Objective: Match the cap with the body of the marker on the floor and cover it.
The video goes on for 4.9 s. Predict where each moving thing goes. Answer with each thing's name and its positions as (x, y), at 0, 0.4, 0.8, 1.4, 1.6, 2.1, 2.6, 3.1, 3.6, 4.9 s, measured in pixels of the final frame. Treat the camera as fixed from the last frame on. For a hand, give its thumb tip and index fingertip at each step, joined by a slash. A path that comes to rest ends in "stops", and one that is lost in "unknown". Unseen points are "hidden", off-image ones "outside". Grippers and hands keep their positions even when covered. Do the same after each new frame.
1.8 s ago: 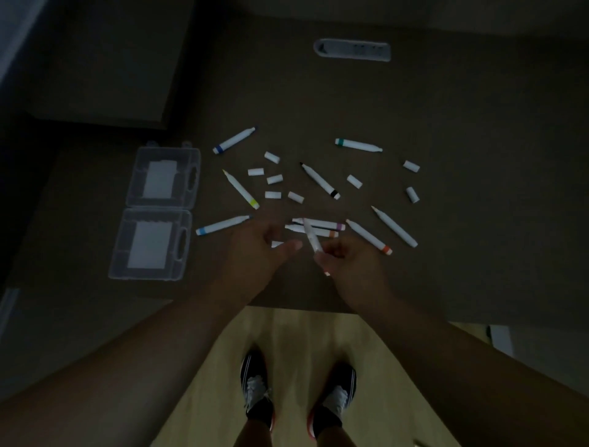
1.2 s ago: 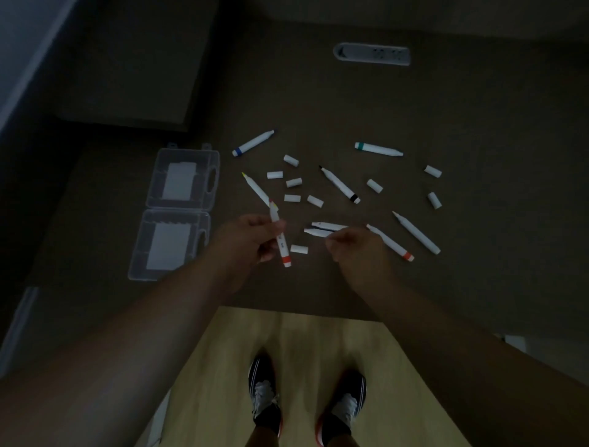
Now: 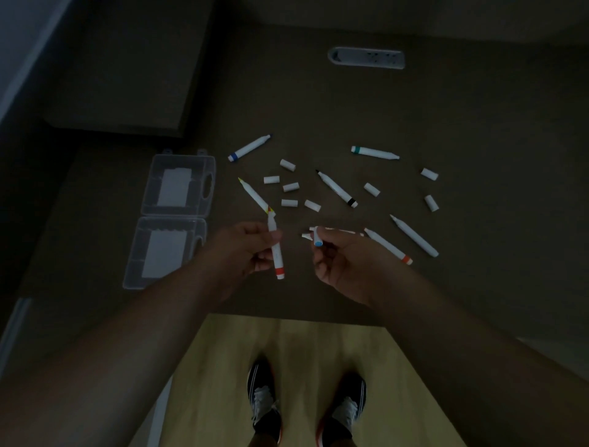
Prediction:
white marker with red band: (276, 246) (279, 292) (243, 294) (293, 267) (271, 270) stops
white marker with light blue band: (240, 235) (240, 235) (240, 235) (240, 235) (240, 235) (255, 225) (274, 233) (270, 231) (275, 232) (244, 239)
white cap with light blue end: (318, 238) (319, 254) (310, 257) (318, 234) (314, 232) (311, 232) (312, 224) (301, 222) (299, 226) (270, 228)
left hand: (278, 235)/(282, 235) (293, 279)/(287, 270) (269, 278)/(265, 275) (293, 270)/(293, 256) (271, 249)/(266, 233) (258, 230)/(259, 223) (275, 240)/(278, 233) (278, 233)/(281, 228) (276, 236)/(280, 233) (281, 285)/(283, 268)
right hand: (313, 234)/(310, 238) (315, 250)/(314, 252) (306, 255)/(308, 257) (314, 232)/(311, 234) (311, 229)/(307, 232) (305, 228)/(302, 230) (303, 226)/(301, 216) (288, 227)/(289, 224) (291, 232)/(289, 223) (330, 240)/(326, 231)

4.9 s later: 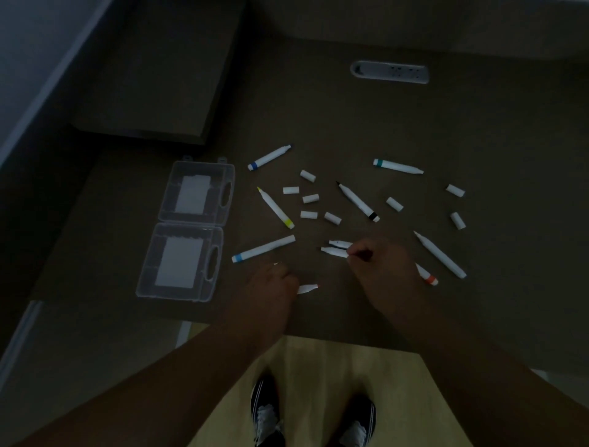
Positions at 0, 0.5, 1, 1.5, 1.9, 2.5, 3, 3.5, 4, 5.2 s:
white marker with red band: (306, 288) (306, 288) (306, 288) (340, 283) (304, 275) (320, 213) (335, 222) (351, 293) (370, 288) (329, 284)
white marker with orange band: (426, 275) (426, 275) (426, 275) (426, 275) (426, 275) (426, 275) (426, 275) (426, 275) (426, 275) (438, 260)
white cap with orange end: (332, 218) (332, 218) (332, 218) (332, 218) (330, 215) (342, 232) (347, 246) (434, 221) (452, 236) (490, 238)
left hand: (297, 299)/(300, 282) (306, 297)/(308, 281) (328, 299)/(330, 282) (309, 292)/(311, 278) (298, 284)/(298, 270) (307, 211)/(309, 207) (319, 216)/(320, 213) (331, 291)/(333, 287) (354, 285)/(352, 269) (429, 275)/(424, 247)
right hand: (351, 255)/(347, 245) (438, 244)/(435, 239) (439, 262)/(435, 254) (343, 214)/(341, 213) (331, 213)/(327, 207) (336, 236)/(339, 229) (341, 250)/(343, 242) (431, 219)/(430, 214) (447, 239)/(449, 230) (485, 242)/(489, 234)

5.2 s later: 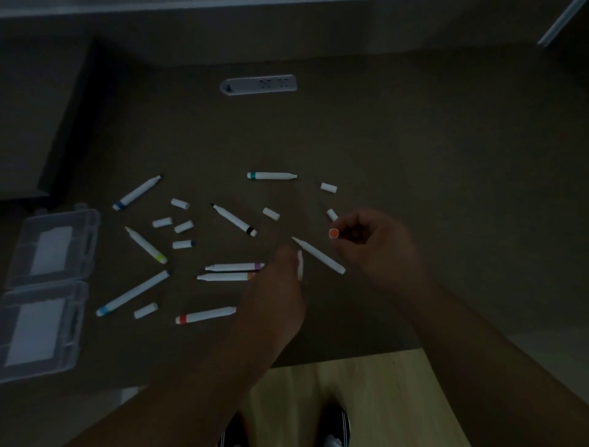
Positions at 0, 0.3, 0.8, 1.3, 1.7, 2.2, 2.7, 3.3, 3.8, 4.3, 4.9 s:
white marker with orange band: (300, 265) (286, 272) (258, 281) (240, 292) (175, 294) (169, 317) (166, 321) stops
white cap with orange end: (333, 234) (314, 221) (272, 226) (237, 254) (173, 277) (170, 307) stops
white marker with purple band: (235, 267) (235, 267) (235, 267) (235, 267) (235, 267) (235, 267) (232, 264) (118, 266) (91, 276) (95, 286) (94, 295)
left hand: (304, 281)/(298, 253) (288, 267)/(289, 250) (258, 279)/(255, 270) (237, 290)/(234, 282) (159, 310)/(158, 302) (147, 331)/(154, 313) (150, 342)/(150, 329) (115, 270)/(122, 259) (83, 274)/(93, 269) (89, 287)/(99, 279) (90, 293)/(96, 288)
right hand: (330, 238)/(330, 231) (310, 223)/(312, 216) (268, 234)/(268, 215) (232, 262)/(230, 248) (232, 252)/(231, 239) (258, 266)/(250, 261) (252, 264)/(249, 258) (142, 289)/(136, 284) (186, 247)/(181, 236) (173, 247)/(165, 238) (180, 250)/(177, 241)

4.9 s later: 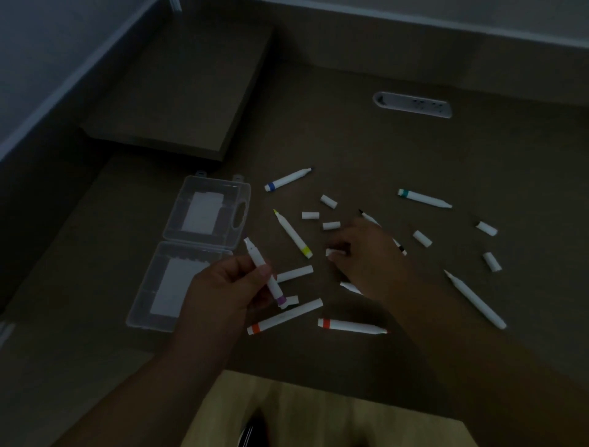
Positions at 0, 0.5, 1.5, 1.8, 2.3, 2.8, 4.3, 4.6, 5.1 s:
white marker with purple band: (265, 272) (257, 270) (311, 271) (298, 274) (289, 277) (298, 279) (261, 276) (258, 274) (275, 273)
white cap with purple end: (310, 215) (310, 215) (310, 215) (310, 215) (310, 215) (310, 215) (306, 214) (309, 210) (335, 222)
white cap with dark blue end: (331, 253) (335, 253) (335, 253) (335, 253) (336, 250) (347, 246) hidden (332, 251) (332, 251)
white cap with brown end: (331, 225) (330, 226) (362, 253) (363, 258) stops
left hand: (265, 269)/(270, 266) (257, 269)/(263, 266) (307, 268)/(312, 266) (294, 271)/(302, 270) (287, 273)/(295, 273) (294, 275)/(302, 275) (257, 272)/(266, 272) (254, 271)/(264, 269) (273, 269)/(281, 269)
right hand: (331, 248)/(324, 238) (327, 227)/(321, 216) (362, 258)/(360, 247) (354, 257)/(349, 244) (335, 250)/(333, 244) (345, 251)/(341, 238) (311, 227)/(307, 206) (308, 213)/(305, 202) (332, 226)/(329, 212)

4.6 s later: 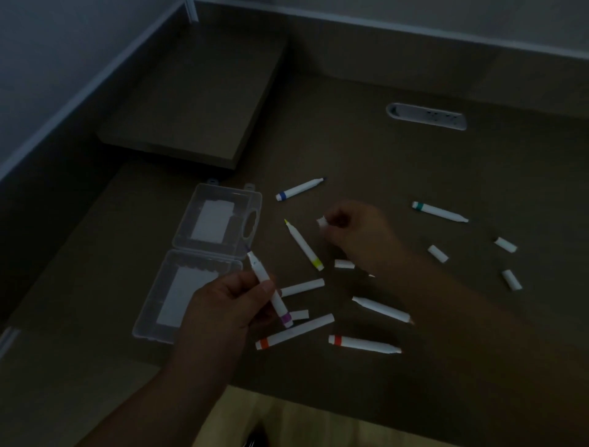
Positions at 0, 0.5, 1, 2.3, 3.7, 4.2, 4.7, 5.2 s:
white marker with purple band: (271, 288) (291, 287) (317, 282) (363, 302) (289, 261) stops
white cap with purple end: (322, 222) (350, 236) (361, 254) (360, 260) (293, 236) stops
white marker with brown band: (383, 310) (383, 310) (383, 310) (383, 310) (383, 310) (383, 310) (396, 314) (350, 284)
left hand: (266, 285)/(276, 283) (285, 283)/(293, 283) (309, 279)/(317, 277) (354, 294)/(362, 288) (271, 288)/(270, 275) (247, 296)/(247, 284) (298, 299)/(295, 285) (327, 285)/(331, 279)
right hand: (322, 225)/(318, 214) (347, 240)/(344, 226) (352, 256)/(357, 248) (361, 263)/(361, 249) (433, 261)/(429, 255) (432, 272)/(432, 269) (398, 324)/(394, 304) (353, 306)/(353, 300)

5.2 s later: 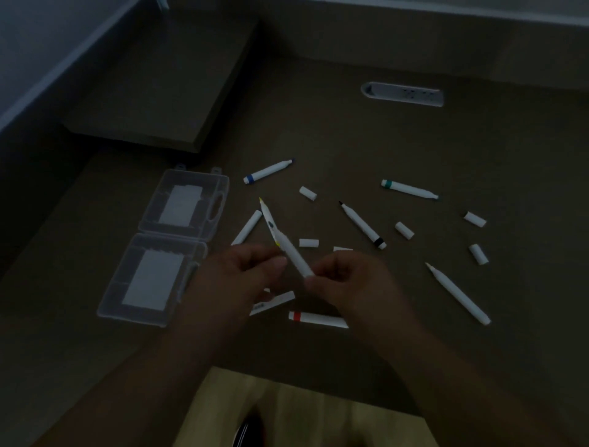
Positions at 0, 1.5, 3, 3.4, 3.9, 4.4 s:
white marker with brown band: (294, 255) (234, 252) (272, 256) (303, 245) (330, 259) (344, 264)
white cap with dark blue end: (309, 243) (316, 227) (323, 267) (323, 267) hidden hidden
white cap with brown end: (342, 249) hidden (339, 242) (336, 250) (372, 224) (358, 222)
left hand: (277, 259)/(282, 253) (232, 246)/(243, 244) (266, 249)/(276, 250) (299, 234)/(307, 234) (333, 248)/(339, 245) (354, 253)/(357, 248)
right hand: (304, 280)/(304, 274) (310, 225)/(305, 227) (338, 246)/(335, 238) (333, 259)/(334, 251) (366, 228)/(368, 211) (354, 227)/(357, 208)

